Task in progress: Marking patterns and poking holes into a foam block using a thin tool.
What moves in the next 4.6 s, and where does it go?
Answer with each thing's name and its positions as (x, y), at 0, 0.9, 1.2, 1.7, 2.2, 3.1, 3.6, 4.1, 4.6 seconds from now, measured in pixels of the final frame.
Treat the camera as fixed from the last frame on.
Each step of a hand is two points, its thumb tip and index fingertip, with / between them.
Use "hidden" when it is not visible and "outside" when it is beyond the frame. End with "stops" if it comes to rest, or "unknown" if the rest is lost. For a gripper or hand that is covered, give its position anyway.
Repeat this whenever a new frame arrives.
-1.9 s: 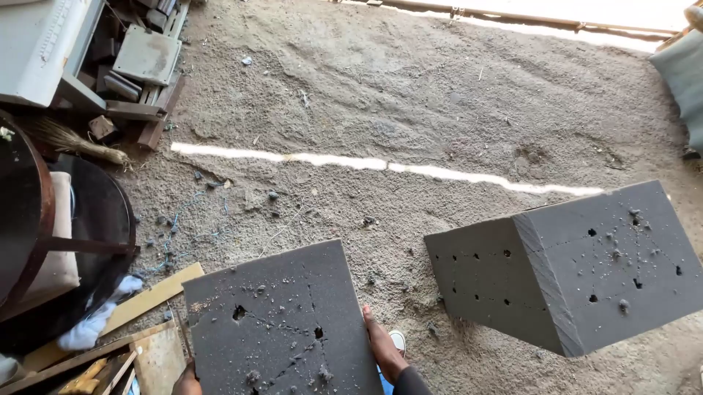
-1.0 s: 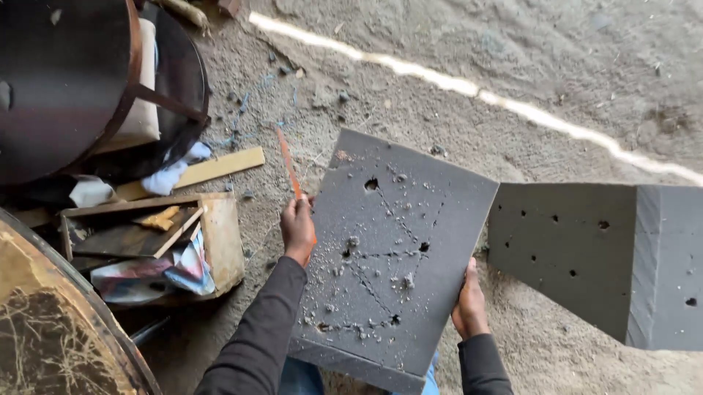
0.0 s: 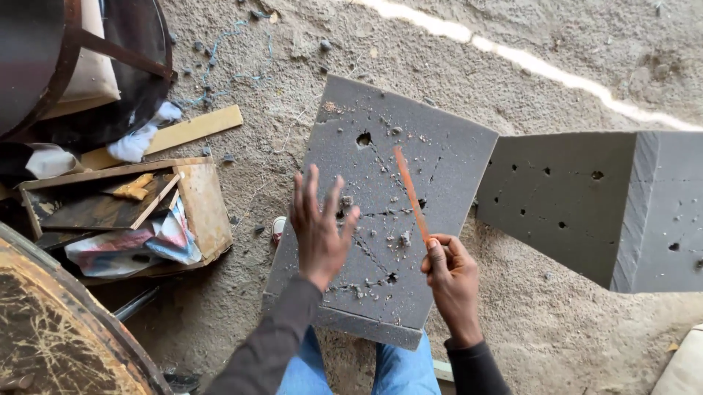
thin orange saw blade: (412, 195) (395, 181) (394, 180) (397, 174) (396, 173) (422, 191) (399, 186) stops
left hand: (355, 206)/(339, 176) (348, 184)/(332, 147) stops
right hand: (430, 243)/(425, 246) (426, 230)/(429, 230) (425, 229)/(427, 233) (428, 216)/(436, 223) (421, 206)/(429, 211) (449, 250)/(449, 244) (434, 237)/(436, 244) (441, 239)/(439, 241) (443, 233)/(440, 238)

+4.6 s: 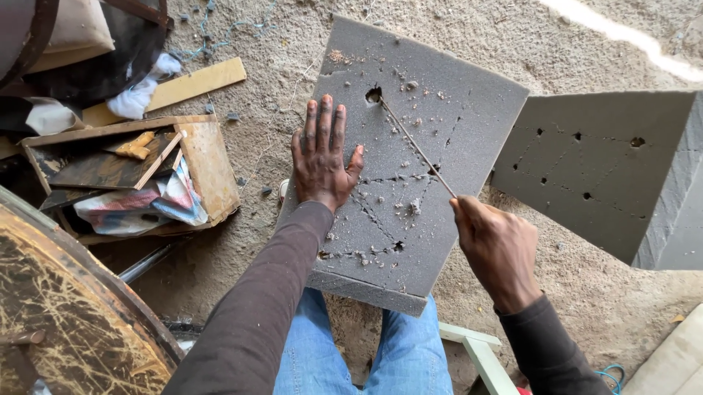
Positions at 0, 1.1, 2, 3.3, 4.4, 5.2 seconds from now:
grey foam block with holes: (400, 163) (399, 163) (402, 162) (401, 164) (403, 168) (391, 177)
thin orange saw blade: (417, 147) (419, 153) (438, 177) (460, 197) (507, 214) (416, 193)
left hand: (359, 148)/(341, 106) (358, 145)/(341, 103) (358, 146)/(342, 103) (358, 147)/(339, 104) (357, 146)/(338, 107) (333, 197)/(285, 167)
right hand: (460, 205)/(457, 210) (452, 199)/(456, 225) (475, 230)/(486, 256) (501, 242)/(512, 273) (557, 282)/(576, 317) (513, 213)/(485, 202)

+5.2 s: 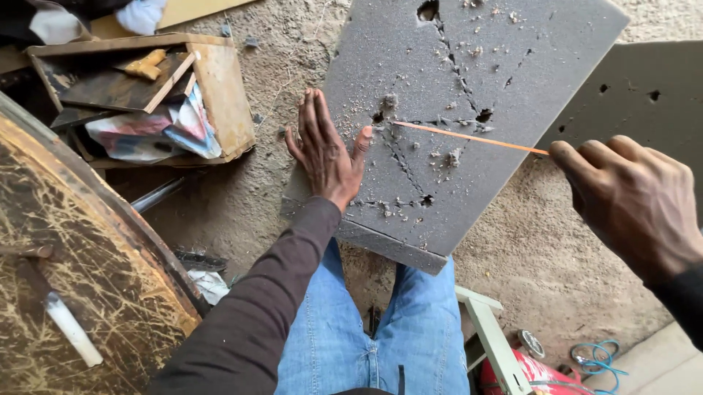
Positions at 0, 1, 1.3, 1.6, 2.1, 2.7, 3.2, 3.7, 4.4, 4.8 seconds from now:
thin orange saw blade: (470, 137) (447, 134) (458, 136) (448, 129) (448, 136) (474, 135) (487, 131) (505, 131) (528, 131) (527, 126)
left hand: (370, 134)/(316, 93) (408, 151)/(314, 93) (408, 150)/(314, 92) (404, 150)/(310, 94) (409, 148)/(314, 94) (411, 151)/(315, 95) (407, 152)/(311, 96) stops
right hand: (591, 170)/(557, 154) (546, 154)/(528, 145) (573, 169)/(543, 152) (539, 145)/(532, 149) (525, 151)/(519, 154) (561, 155)/(547, 144) (584, 156)/(565, 139) (589, 149)/(572, 135) (588, 138)/(575, 131) (609, 133)/(591, 128)

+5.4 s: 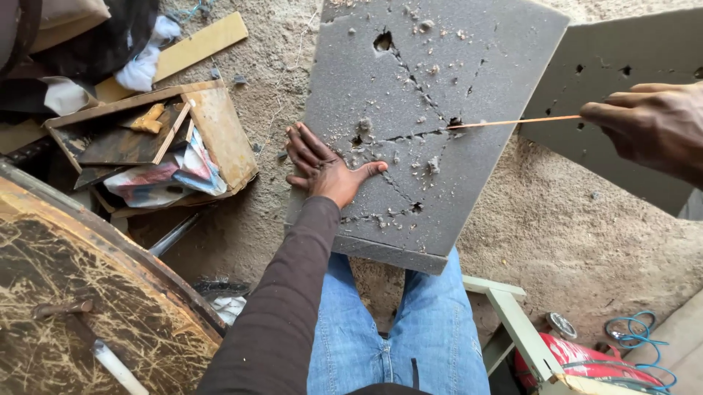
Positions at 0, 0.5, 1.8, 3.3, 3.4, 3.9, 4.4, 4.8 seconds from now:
thin orange saw blade: (513, 122) (513, 130) (415, 189) (399, 190) (399, 188) (399, 191) (397, 196) (394, 198)
left hand: (389, 167)/(294, 128) (382, 164)/(287, 130) (178, 218)/(150, 204) (191, 251)/(193, 249) (191, 252)/(192, 249) (190, 244)/(193, 246) (188, 246)/(192, 248) (188, 249)/(192, 249)
right hand: (596, 112)/(582, 116) (603, 132)/(617, 161) (452, 247)/(457, 266) (436, 240)/(448, 258) (437, 236)/(449, 252) (438, 235)/(452, 256) (440, 234)/(455, 262) (436, 233)/(452, 265)

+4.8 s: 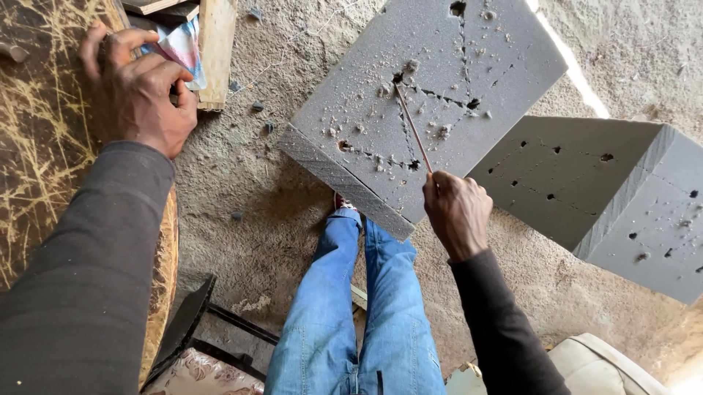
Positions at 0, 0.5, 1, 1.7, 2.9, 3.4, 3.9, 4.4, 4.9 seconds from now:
thin orange saw blade: (413, 128) (417, 135) (419, 139) (430, 161) (432, 194) (433, 201) (426, 197) (431, 204) (392, 164)
left hand: (180, 79)/(184, 81) (181, 77)/(182, 82) (180, 76)/(181, 79) (190, 71)/(181, 77) (184, 73)/(168, 77) (185, 76)/(178, 79) (186, 78)/(183, 75) stops
right hand: (433, 175)/(440, 204) (434, 179)/(442, 209) (435, 176)/(442, 203) (443, 202)/(447, 230) (444, 228)/(449, 255) (448, 237)/(452, 265) (435, 225)/(446, 254) (441, 215)/(443, 218) (440, 190)/(439, 193)

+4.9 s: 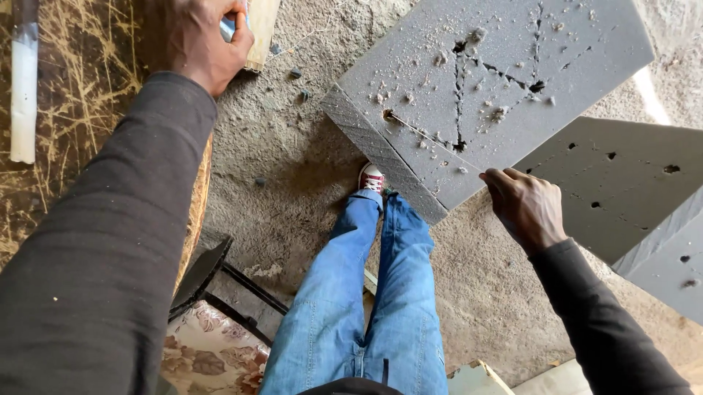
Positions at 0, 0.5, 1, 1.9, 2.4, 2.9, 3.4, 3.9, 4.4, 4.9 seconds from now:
thin orange saw blade: (436, 144) (438, 143) (447, 141) (434, 133) (433, 133) (455, 143) (454, 146) (456, 150) (466, 153) (489, 155)
left hand: (241, 14)/(238, 20) (240, 18)/(236, 21) (228, 12)/(219, 26) (430, 151)/(371, 75) (435, 150)/(372, 75) (435, 149)/(374, 75) (436, 151)/(373, 76) (433, 153)/(373, 77) (435, 151)/(373, 77) (428, 154)/(368, 77)
right hand: (485, 178)/(483, 182) (489, 169)/(482, 172) (500, 163)/(489, 163) (482, 161)/(481, 173) (483, 166)/(485, 174) (509, 164)/(508, 173) (496, 175)/(497, 181) (503, 179)/(501, 185) (507, 176)/(503, 178) (526, 170)/(537, 188)

